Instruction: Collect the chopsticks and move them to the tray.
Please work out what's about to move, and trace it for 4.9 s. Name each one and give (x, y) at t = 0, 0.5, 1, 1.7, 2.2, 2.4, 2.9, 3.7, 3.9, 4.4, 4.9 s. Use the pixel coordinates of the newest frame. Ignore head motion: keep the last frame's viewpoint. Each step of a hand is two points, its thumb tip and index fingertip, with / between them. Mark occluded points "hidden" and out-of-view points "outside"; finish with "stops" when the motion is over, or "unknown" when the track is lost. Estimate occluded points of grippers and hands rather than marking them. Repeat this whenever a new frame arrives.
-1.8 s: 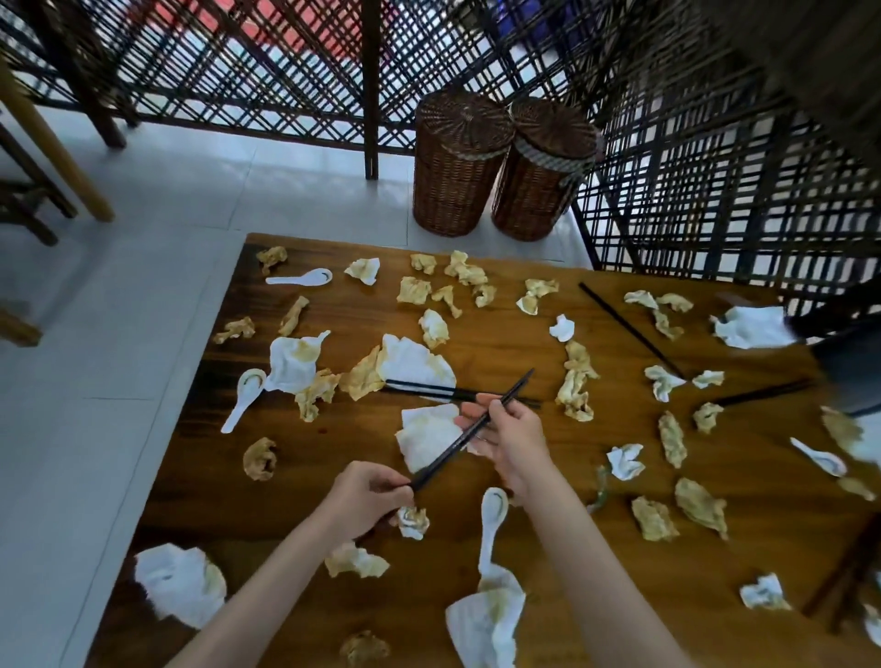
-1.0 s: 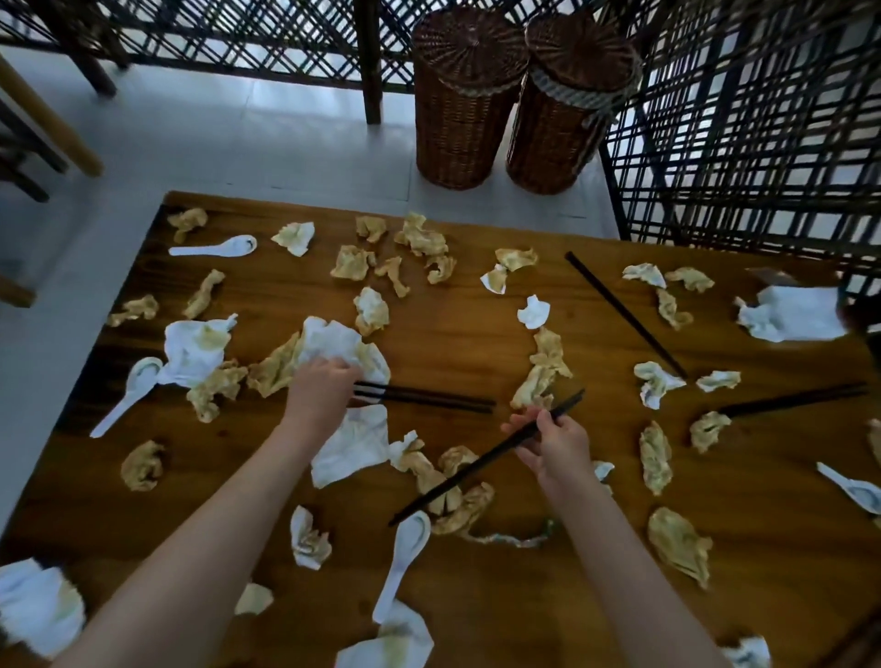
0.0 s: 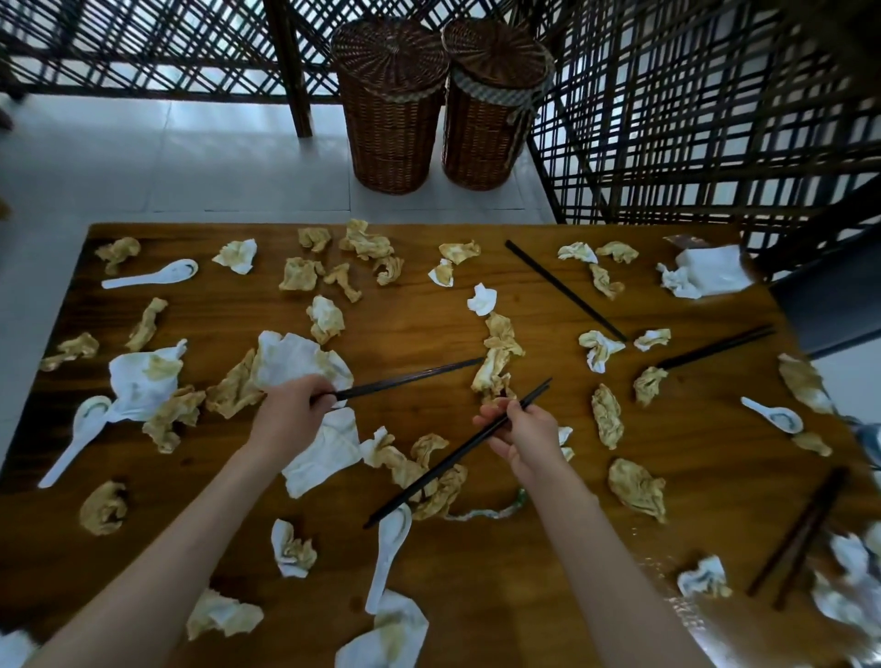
bundle of black chopsticks: (460, 452) (506, 446) (622, 424) (627, 353) (611, 342) (612, 338) (631, 343) (769, 423) (810, 459) (837, 512) (857, 515)
pair of black chopsticks: (399, 379) (524, 422) hidden hidden hidden hidden hidden hidden hidden hidden hidden
pair of black chopsticks: (566, 291) (566, 291) (566, 291) (566, 291) (556, 303) (557, 304) (563, 307) (753, 382) hidden hidden hidden
left hand: (329, 391)/(334, 389) (449, 454)/(454, 464) (591, 455)/(593, 456) (576, 350)/(566, 338) (536, 267)/(543, 254) (533, 269)/(535, 265) (532, 278)/(532, 273) (728, 437)/(742, 443) (784, 477)/(794, 493) (834, 533)/(826, 532) (779, 544)/(763, 543)
right hand: (510, 402)/(494, 404) (562, 389)/(549, 393) (659, 365)/(644, 364) (656, 311)/(651, 313) (642, 300)/(636, 302) (643, 297)/(637, 298) (666, 304)/(658, 305) (809, 365)/(801, 366) (835, 393)/(824, 393) (846, 436)/(826, 439) outside

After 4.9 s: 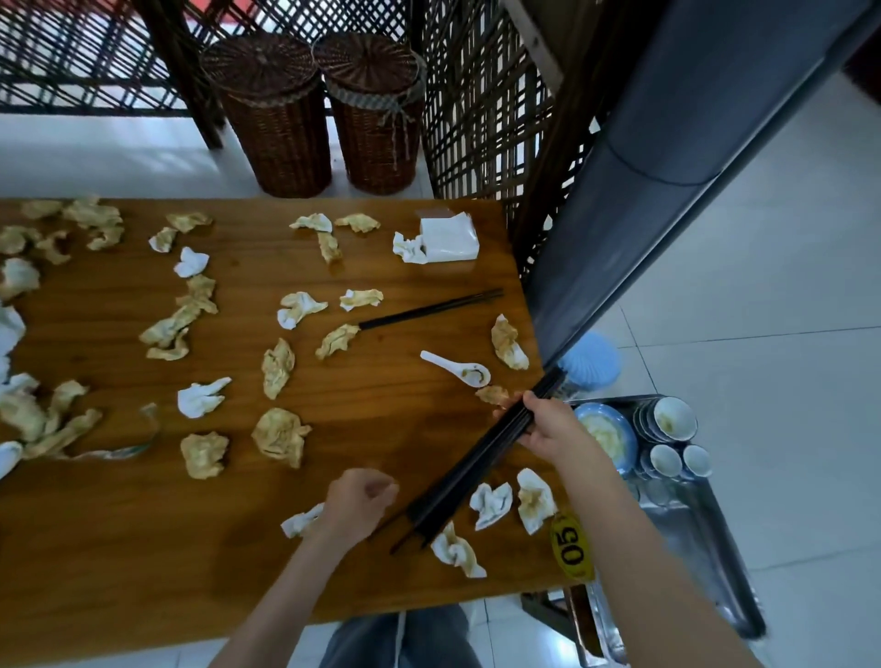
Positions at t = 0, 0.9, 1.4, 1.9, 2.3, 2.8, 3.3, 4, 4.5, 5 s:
bundle of black chopsticks: (485, 455) (539, 454) (534, 452) (497, 405) (466, 360) (461, 356) (476, 364) (525, 436) (513, 457) (507, 460)
pair of black chopsticks: (431, 309) (431, 309) (431, 309) (431, 309) (438, 304) (436, 306) (435, 306) (522, 416) hidden hidden
pair of black chopsticks: (427, 507) (474, 464) (470, 462) (462, 467) stops
left hand: (395, 483)/(395, 485) (422, 502)/(417, 494) (416, 497)/(414, 485) (390, 398)/(386, 387) (385, 324)/(380, 303) (385, 319)/(380, 313) (384, 325)/(383, 328) (472, 473)/(472, 470) (472, 512)/(474, 509) (460, 503)/(463, 502)
right hand: (521, 395)/(512, 400) (571, 403)/(561, 407) (567, 402)/(557, 407) (527, 359)/(518, 362) (499, 318)/(490, 321) (497, 315)/(488, 317) (514, 323)/(503, 324) (554, 379)/(548, 377) (544, 398)/(535, 393) (537, 402)/(528, 407)

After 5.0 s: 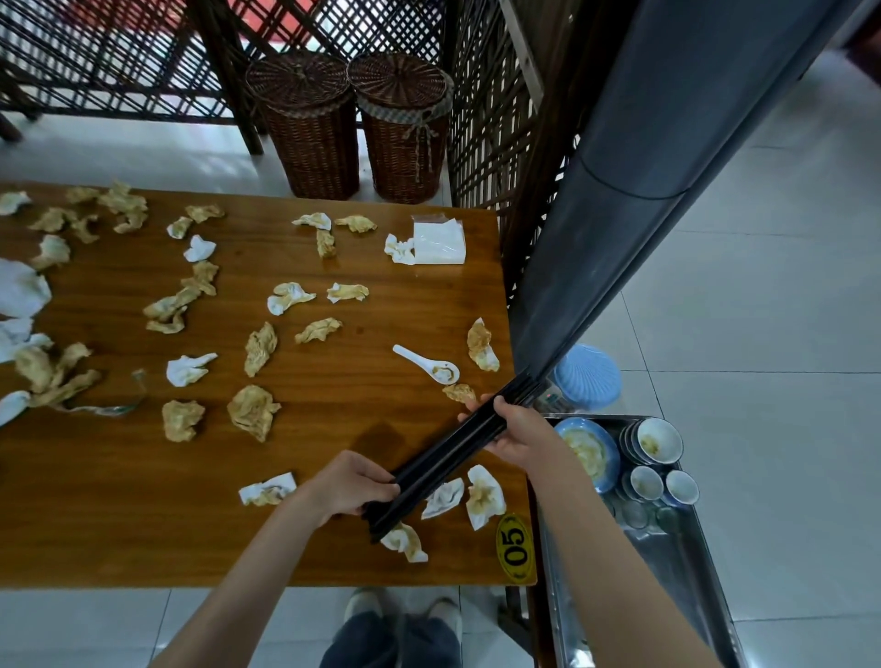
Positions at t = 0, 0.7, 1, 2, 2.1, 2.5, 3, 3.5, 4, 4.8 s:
bundle of black chopsticks: (452, 453) (483, 462) (476, 457) (472, 472) (472, 474) (458, 480) (453, 475) (478, 469) (493, 472) (491, 477)
left hand: (398, 488)/(403, 488) (419, 463)/(422, 461) (419, 442)/(423, 447) (373, 466)/(388, 475) (384, 463)/(398, 478) (422, 483)/(439, 514) (424, 499)/(434, 522) (413, 437)/(418, 439) (458, 443)/(442, 428) (454, 436)/(446, 422)
right hand: (491, 402)/(479, 404) (520, 416)/(511, 418) (510, 413)/(503, 414) (511, 428)/(506, 424) (510, 429)/(504, 425) (500, 428)/(494, 425) (488, 412)/(479, 414) (512, 417)/(508, 414) (521, 423)/(517, 419) (521, 429)/(517, 425)

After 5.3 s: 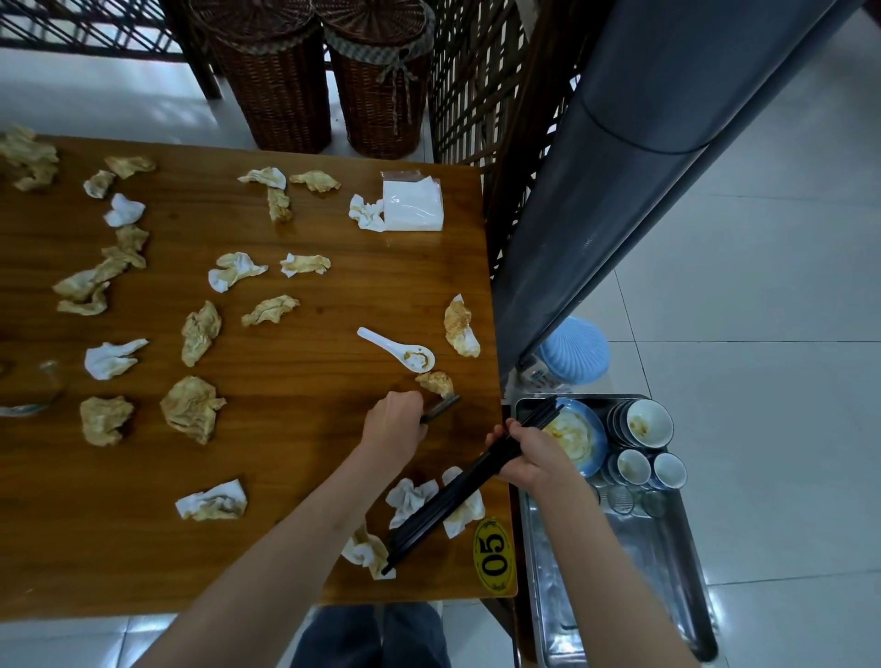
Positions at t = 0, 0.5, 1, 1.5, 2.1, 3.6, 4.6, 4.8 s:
bundle of black chopsticks: (471, 481) (471, 494) (466, 519) (443, 555) (539, 585) (734, 634) (638, 626) (638, 627)
pair of black chopsticks: (385, 448) (374, 443) (344, 439) (313, 434) (498, 524) hidden hidden hidden
left hand: (425, 419)/(420, 411) (407, 391)/(404, 387) (340, 364)/(323, 358) (263, 379)/(246, 379) (435, 507)/(426, 504) (583, 618)/(614, 629) (588, 612)/(580, 621) (605, 648)/(585, 636)
right hand: (504, 426)/(499, 421) (499, 431)/(495, 427) (496, 443)/(492, 441) (503, 476)/(496, 481) (590, 504)/(588, 507) (731, 559)/(751, 566) (656, 606)/(643, 601) (653, 602)/(642, 597)

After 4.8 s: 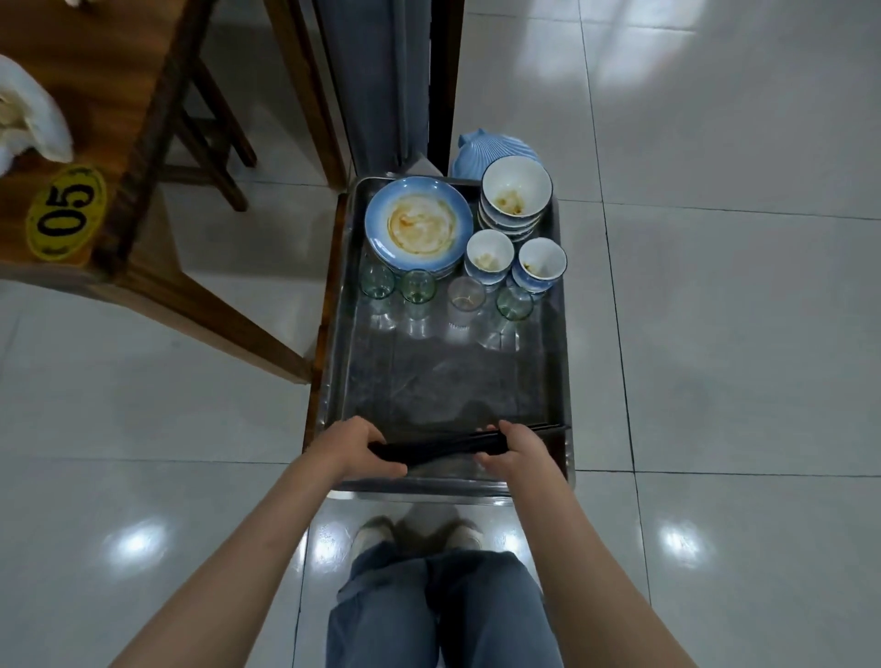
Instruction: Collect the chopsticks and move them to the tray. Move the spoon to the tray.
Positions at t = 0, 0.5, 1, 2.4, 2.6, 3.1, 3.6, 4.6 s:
bundle of black chopsticks: (454, 445) (455, 422) (442, 440) (440, 470) (440, 472) (437, 462) stops
left hand: (407, 467)/(392, 457) (407, 440)/(412, 434) (403, 441)/(413, 428) (393, 459)/(397, 426) (395, 460)/(397, 435) (399, 443)/(402, 395) (347, 403)/(329, 298) unknown
right hand: (491, 424)/(482, 421) (506, 403)/(497, 419) (474, 450)/(471, 433) (492, 474)/(482, 436) (492, 474)/(483, 441) (478, 450)/(487, 398) (445, 428)/(459, 294) outside

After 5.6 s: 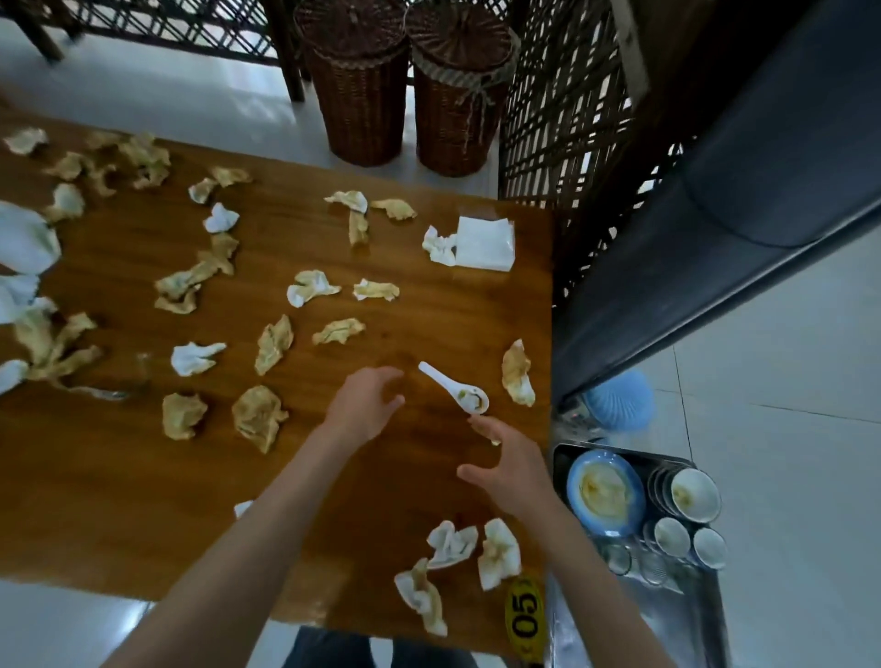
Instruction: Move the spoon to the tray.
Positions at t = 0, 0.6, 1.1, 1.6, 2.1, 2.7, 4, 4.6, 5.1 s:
white ceramic spoon: (456, 388) (457, 389) (430, 382) (202, 413) (57, 406) (13, 392) outside outside outside
white ceramic spoon: (10, 376) (10, 376) (10, 376) (10, 376) (10, 376) (5, 393) outside outside outside
left hand: (400, 395)/(401, 367) (426, 361)/(430, 365) (389, 371)/(400, 374) (160, 413)/(173, 409) outside outside outside outside outside
right hand: (455, 466)/(472, 411) (460, 435)/(477, 395) (455, 394)/(473, 368) (264, 403)/(260, 394) (122, 391)/(119, 384) (64, 384)/(66, 378) outside outside outside

